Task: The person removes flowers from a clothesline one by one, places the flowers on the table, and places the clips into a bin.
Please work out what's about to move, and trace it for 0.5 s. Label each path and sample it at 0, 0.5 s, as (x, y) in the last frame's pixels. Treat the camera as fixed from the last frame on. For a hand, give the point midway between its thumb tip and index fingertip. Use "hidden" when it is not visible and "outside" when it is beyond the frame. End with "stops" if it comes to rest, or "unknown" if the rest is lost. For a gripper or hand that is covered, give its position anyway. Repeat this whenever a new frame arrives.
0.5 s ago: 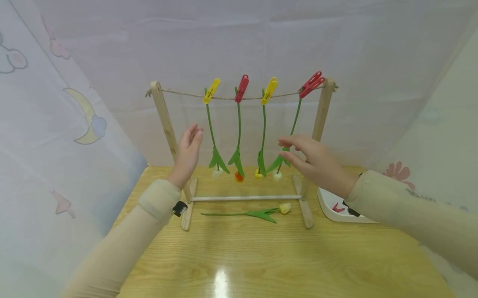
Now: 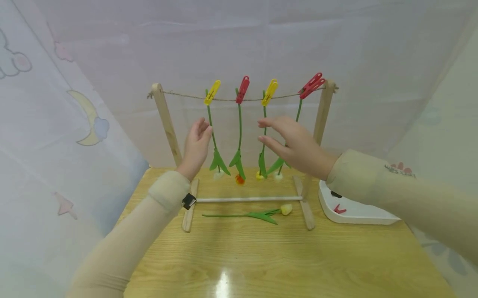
right hand: (263, 132) (245, 113)

